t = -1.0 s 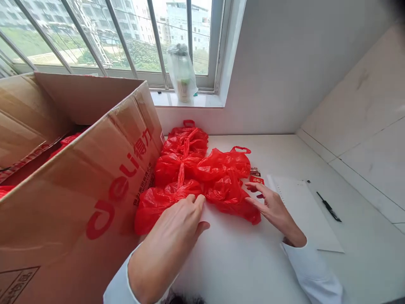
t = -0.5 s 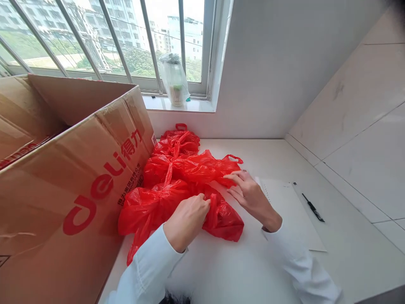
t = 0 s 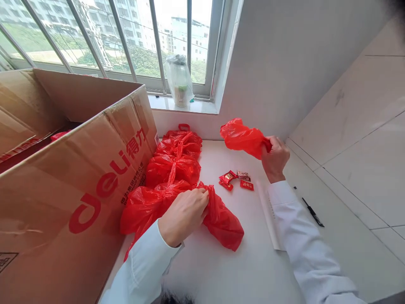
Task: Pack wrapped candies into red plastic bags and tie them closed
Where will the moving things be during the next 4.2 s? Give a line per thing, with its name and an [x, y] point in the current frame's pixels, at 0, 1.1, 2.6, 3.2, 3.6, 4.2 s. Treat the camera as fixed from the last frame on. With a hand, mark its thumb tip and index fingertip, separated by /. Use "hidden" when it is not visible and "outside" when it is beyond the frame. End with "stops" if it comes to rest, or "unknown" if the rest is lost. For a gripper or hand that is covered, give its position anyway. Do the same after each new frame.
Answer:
crumpled red plastic bag: [244, 139] [243, 152] stops
red plastic bag with candies: [221, 220] [221, 202] [217, 203] [227, 202] [220, 203] [222, 206]
left hand: [202, 205]/[204, 213] [212, 191]/[208, 192] [211, 196]/[211, 199] [220, 199]/[222, 200] [217, 191]/[211, 192] [222, 194]/[223, 191]
right hand: [259, 144]/[259, 143] [236, 202]/[237, 209] [225, 195]/[236, 199] [229, 195]/[236, 199] [236, 188]/[244, 191] [230, 196]/[231, 197]

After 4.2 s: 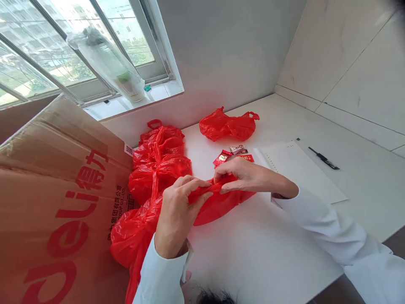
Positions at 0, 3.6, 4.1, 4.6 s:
red plastic bag with candies: [220, 199] [243, 198] [238, 200] [236, 199]
left hand: [212, 192]/[212, 186] [208, 206]/[221, 190] [219, 212]/[214, 183] [219, 202]/[215, 200]

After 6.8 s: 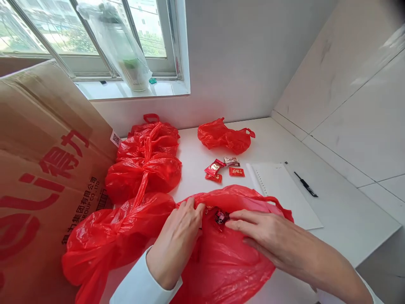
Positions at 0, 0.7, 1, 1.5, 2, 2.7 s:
red candy packet with gold lettering: [237, 171] [228, 199] [223, 213] [211, 251] stops
left hand: [189, 225]/[206, 211] [185, 207]/[203, 200] [186, 210]/[206, 197] [186, 213]/[206, 199] [177, 219]/[197, 200] [171, 228]/[192, 209]
right hand: [253, 238]/[229, 243] [237, 179]/[236, 180] unknown

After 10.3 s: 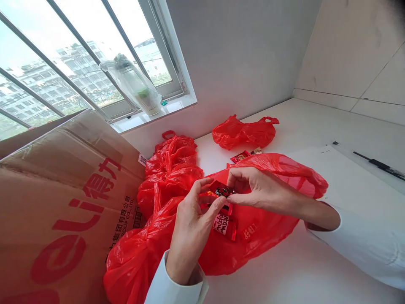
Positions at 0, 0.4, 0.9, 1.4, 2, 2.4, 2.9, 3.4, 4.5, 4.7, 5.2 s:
dark red and black wrapped candy: [221, 191] [224, 198] [225, 198] [226, 201] [225, 195] [221, 192] [221, 203] [219, 188] [219, 189] [221, 191] [221, 195]
left hand: [227, 193]/[220, 182] [223, 189]/[217, 184] [217, 190]/[218, 183] [221, 188]/[216, 183] [221, 188]/[213, 186] [232, 193]/[222, 197] [232, 203]/[232, 193] [224, 195]/[225, 181] [228, 195]/[222, 185] [228, 196]/[224, 187] [228, 198]/[231, 193]
right hand: [228, 198]/[235, 196] [227, 203]/[234, 198] [237, 196]/[232, 199] [239, 203]/[228, 193] [234, 199]/[225, 186] [229, 199]/[223, 189] [232, 196]/[234, 200] [231, 191]/[235, 189] unknown

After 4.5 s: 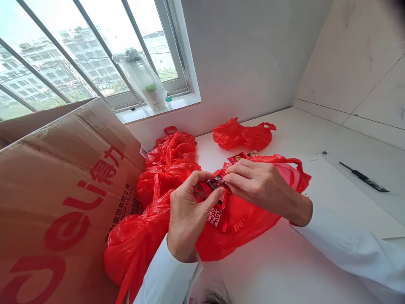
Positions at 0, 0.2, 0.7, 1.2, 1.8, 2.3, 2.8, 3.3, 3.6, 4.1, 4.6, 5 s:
dark red and black wrapped candy: [215, 183] [217, 185] [217, 188] [224, 179] [217, 184] [221, 184] [222, 189] [218, 184] [216, 178] [220, 178] [224, 179] [215, 176]
left hand: [223, 188]/[219, 180] [223, 190]/[220, 182] [223, 192]/[226, 187] [224, 186]/[218, 180] [227, 191]/[216, 180] [229, 191]/[218, 178] [226, 192]/[224, 186] [217, 189]/[214, 192] [212, 183]/[209, 186] [214, 184]/[219, 178] [217, 182]/[220, 183] [221, 183]/[223, 176]

